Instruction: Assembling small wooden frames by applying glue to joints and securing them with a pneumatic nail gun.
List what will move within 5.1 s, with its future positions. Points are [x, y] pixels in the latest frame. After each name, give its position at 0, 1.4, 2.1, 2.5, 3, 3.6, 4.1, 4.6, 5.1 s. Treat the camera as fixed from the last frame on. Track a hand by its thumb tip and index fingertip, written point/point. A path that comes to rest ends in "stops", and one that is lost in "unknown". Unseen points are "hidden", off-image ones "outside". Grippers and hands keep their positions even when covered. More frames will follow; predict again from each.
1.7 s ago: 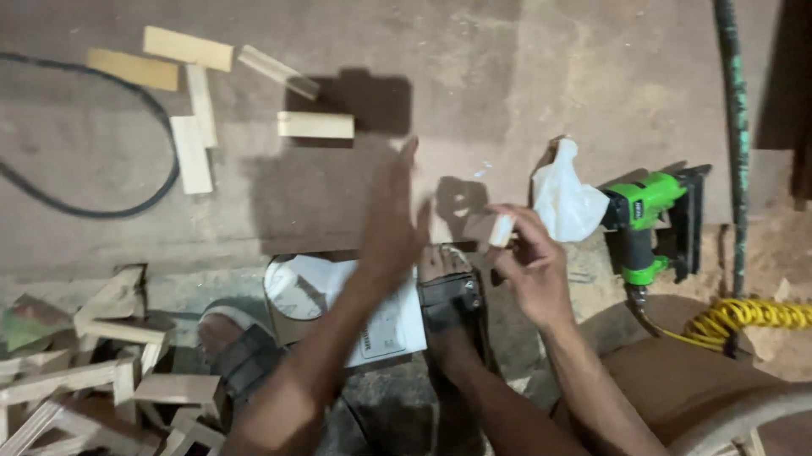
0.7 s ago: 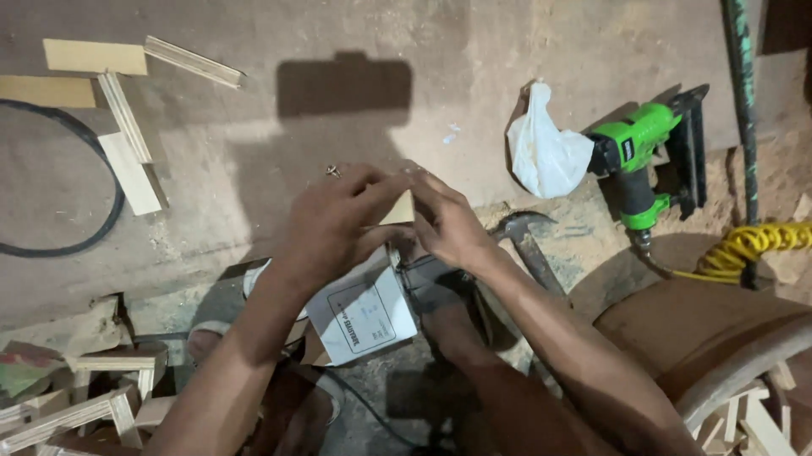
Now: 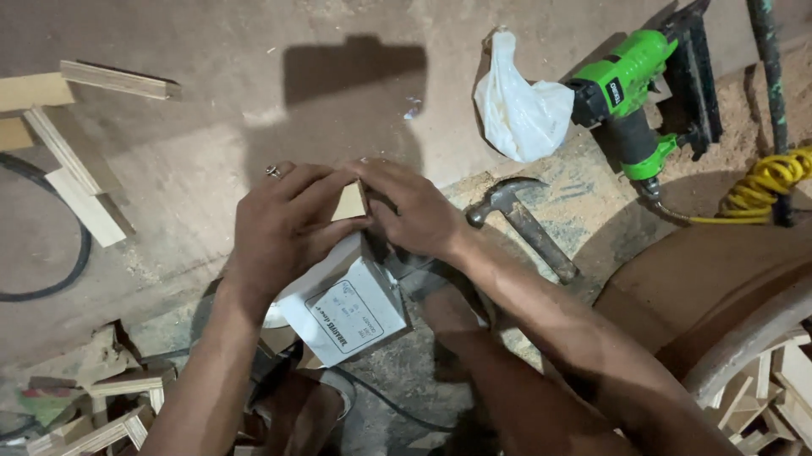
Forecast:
green pneumatic nail gun: [641, 99] [641, 99] [644, 92] [634, 82] [573, 123] [485, 181] [471, 188] [457, 187] [561, 71]
short plywood strip: [365, 205] [366, 203] [368, 213] hidden hidden hidden hidden hidden [327, 209]
short plywood strip: [346, 203] [350, 199] [353, 201] [355, 203] [355, 208] hidden hidden hidden [299, 211]
left hand: [366, 220]/[357, 176] [360, 217]/[352, 178] [373, 225]/[356, 186] [366, 215]/[355, 186] [366, 210]/[349, 203] [365, 194]/[363, 231] [350, 193]/[366, 211] [347, 196]/[361, 211] [320, 208]/[324, 197]
right hand: [368, 201]/[352, 165] [370, 198]/[343, 162] [609, 176]/[695, 94] [610, 144]/[684, 81] unknown

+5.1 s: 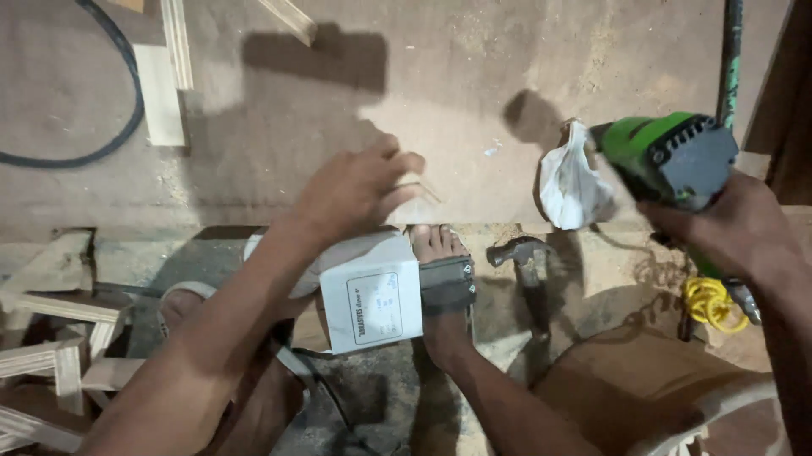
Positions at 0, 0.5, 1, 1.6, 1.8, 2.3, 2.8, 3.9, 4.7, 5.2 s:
white plastic glue bag: [572, 185] [572, 185] [572, 185] [563, 204] [548, 218] [533, 229] [576, 175] stops
short plywood strip: [426, 193] [395, 116] [396, 104] [396, 104] [396, 104] [396, 104] [396, 104] hidden hidden hidden
short plywood strip: [406, 184] [357, 158] [361, 141] [361, 141] [361, 141] [361, 141] [361, 141] [434, 157] [457, 186] [457, 187]
short plywood strip: [159, 95] [159, 95] [158, 83] [378, 148] [452, 190] [486, 211] [467, 179] [509, 189] [436, 194] [437, 191]
left hand: [419, 189]/[417, 182] [384, 134]/[344, 117] [217, 95]/[135, 80] [364, 165]/[368, 144] [432, 196]/[448, 166] [460, 213]/[487, 185] [467, 191]/[456, 175] [468, 178]/[444, 142] [463, 214]/[475, 167] [459, 212]/[475, 170]
right hand: [643, 213]/[673, 187] [641, 176]/[726, 138] [614, 161]/[639, 152] [573, 196]/[576, 174] [566, 249]/[562, 236] [563, 255]/[560, 257] [525, 199]/[529, 167] [507, 212]/[501, 169] [444, 196]/[447, 164] [450, 200]/[450, 164]

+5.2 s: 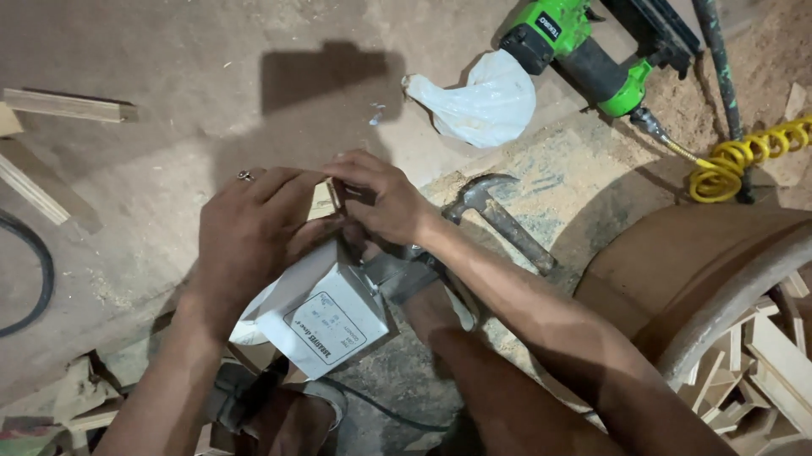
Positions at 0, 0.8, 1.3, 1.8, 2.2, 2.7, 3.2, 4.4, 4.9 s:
green pneumatic nail gun: [594, 44] [594, 44] [594, 44] [594, 44] [593, 26] [605, 11] [466, 191] hidden [491, 121]
short plywood strip: [320, 200] [323, 200] [324, 201] [325, 200] [332, 202] [335, 210] hidden hidden [320, 213]
short plywood strip: [336, 196] [338, 197] [338, 199] [349, 213] [349, 208] [349, 200] [349, 193] hidden hidden
left hand: [332, 225]/[324, 177] [338, 220]/[324, 176] [334, 220]/[321, 176] [345, 219]/[327, 183] [346, 220]/[323, 193] [336, 214]/[335, 181] [358, 212]/[337, 188] [353, 211]/[340, 198] [357, 216]/[335, 166]
right hand: [347, 202]/[322, 170] [350, 198]/[324, 167] [347, 198]/[319, 166] [433, 166]/[427, 121] [591, 114]/[652, 30] [589, 54]/[632, 11] [467, 254]/[463, 175] unknown

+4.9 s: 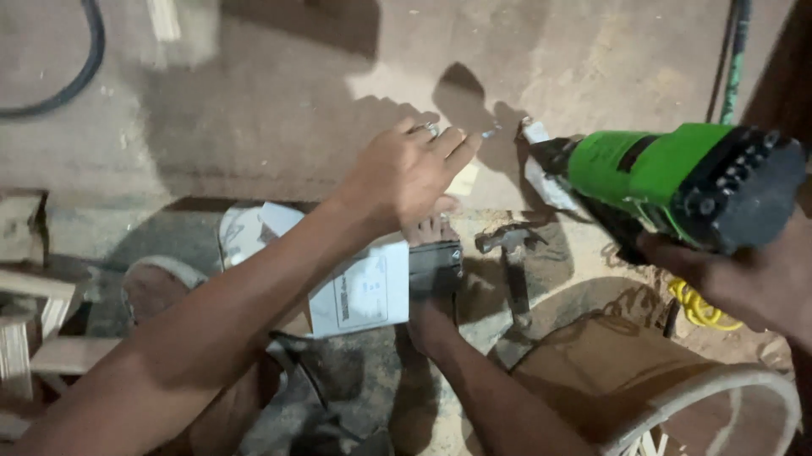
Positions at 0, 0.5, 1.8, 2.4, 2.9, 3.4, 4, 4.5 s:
green pneumatic nail gun: [666, 184] [703, 156] [666, 172] stops
white plastic glue bag: [546, 171] [546, 171] [514, 216] [523, 249] [524, 236] [597, 175] stops
short plywood strip: hidden hidden [450, 247] [454, 244] [459, 240] [448, 202] [425, 163] hidden
short plywood strip: [461, 180] [402, 110] hidden hidden [430, 210] [478, 203] [455, 159] hidden
short plywood strip: hidden [438, 109] [477, 180] [481, 176] [475, 155] [513, 162] [490, 167] [491, 177]
short plywood strip: outside outside outside outside outside outside outside [520, 137]
left hand: [467, 200]/[481, 148] [432, 127]/[424, 97] [424, 260]/[478, 168] [435, 265]/[481, 158] [453, 261]/[469, 136] [431, 224]/[495, 142] outside [507, 173]/[516, 109]
right hand: [642, 250]/[659, 158] [685, 188]/[734, 161] [529, 228]/[523, 209] [541, 269]/[535, 249] [541, 251]/[539, 255] [497, 217]/[508, 153] [476, 181]/[492, 145] [470, 188]/[492, 151]

